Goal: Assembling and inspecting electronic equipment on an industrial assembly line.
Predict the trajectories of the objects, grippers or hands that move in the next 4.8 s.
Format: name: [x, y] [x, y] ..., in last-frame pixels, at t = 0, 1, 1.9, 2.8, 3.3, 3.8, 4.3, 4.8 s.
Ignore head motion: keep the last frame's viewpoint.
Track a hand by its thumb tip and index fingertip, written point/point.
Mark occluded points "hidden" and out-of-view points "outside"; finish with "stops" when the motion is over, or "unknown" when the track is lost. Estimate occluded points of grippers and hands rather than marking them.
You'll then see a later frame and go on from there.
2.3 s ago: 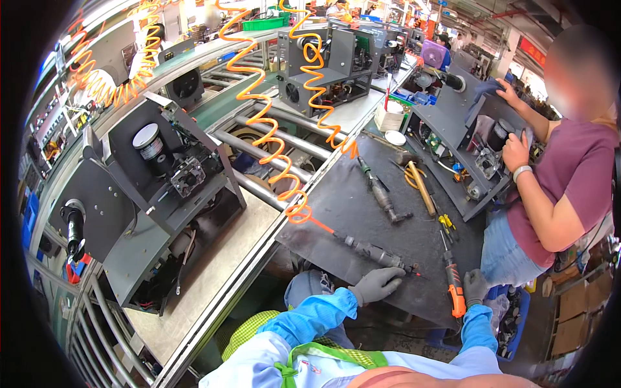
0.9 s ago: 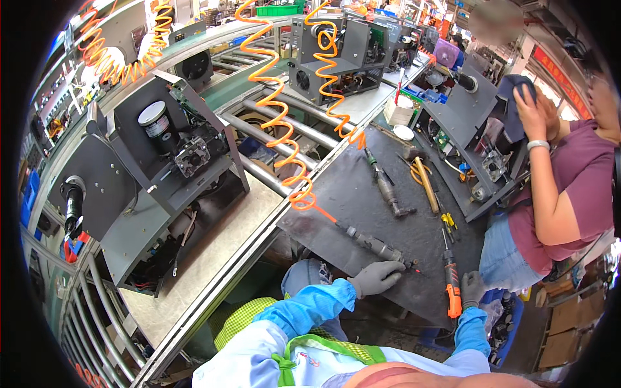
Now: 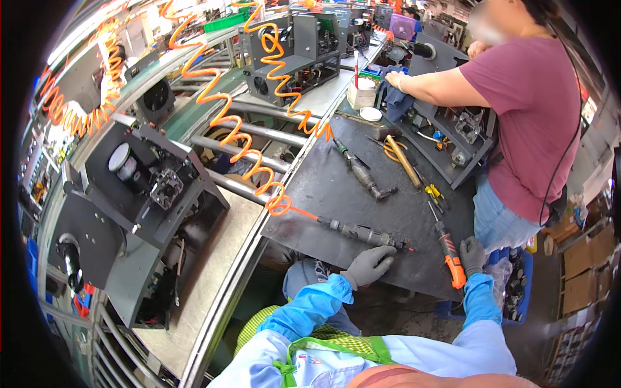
left hand: [390, 260]/[392, 249] [392, 260]/[395, 251] [393, 260]/[396, 250] [398, 271]/[399, 259] [444, 252]/[439, 212] [442, 258]/[437, 234] [406, 265]/[402, 254] [407, 257]/[403, 252]

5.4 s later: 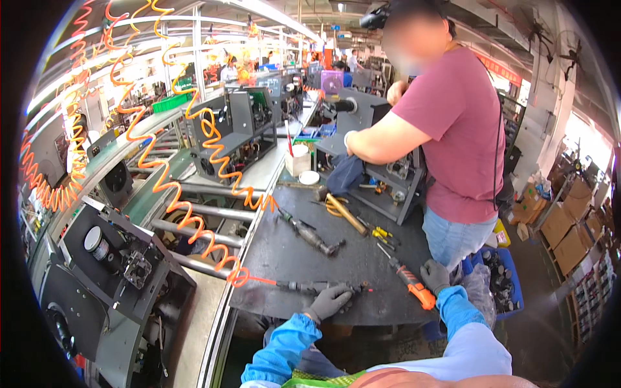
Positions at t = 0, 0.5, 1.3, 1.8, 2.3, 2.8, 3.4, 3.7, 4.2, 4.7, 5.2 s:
left hand: [350, 297]/[353, 296] [344, 294]/[349, 289] [337, 285]/[343, 289] [340, 292]/[345, 289] [338, 292]/[343, 288] [338, 292]/[342, 288] [340, 289]/[344, 288] [340, 289]/[344, 287] [336, 287]/[341, 285] stops
right hand: [422, 268]/[427, 268] [422, 267]/[428, 267] [421, 268]/[427, 267] [423, 267]/[428, 268] [421, 264]/[429, 265] [424, 266]/[425, 264] [380, 287]/[386, 284] [376, 286]/[382, 284] stops

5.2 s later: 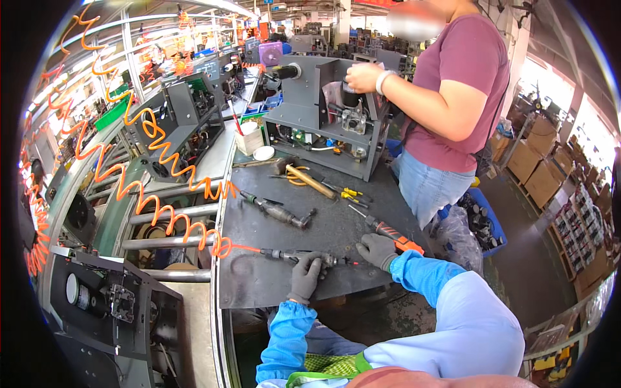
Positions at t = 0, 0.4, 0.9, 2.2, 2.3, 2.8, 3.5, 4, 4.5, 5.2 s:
right hand: [358, 246]/[365, 245] [356, 247]/[365, 246] [357, 247]/[366, 247] [339, 168]/[347, 158] [336, 194]/[343, 182] [333, 229]/[338, 225] stops

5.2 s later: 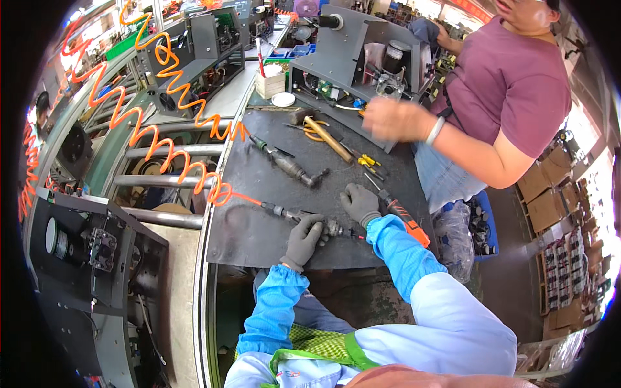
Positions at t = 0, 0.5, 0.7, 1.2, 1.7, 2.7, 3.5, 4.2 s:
left hand: [319, 225]/[323, 219] [319, 230]/[319, 221] [321, 222]/[321, 210] [301, 191]/[305, 166] [313, 184]/[319, 172] [330, 235]/[327, 229] [318, 233]/[318, 227] [320, 233]/[318, 226]

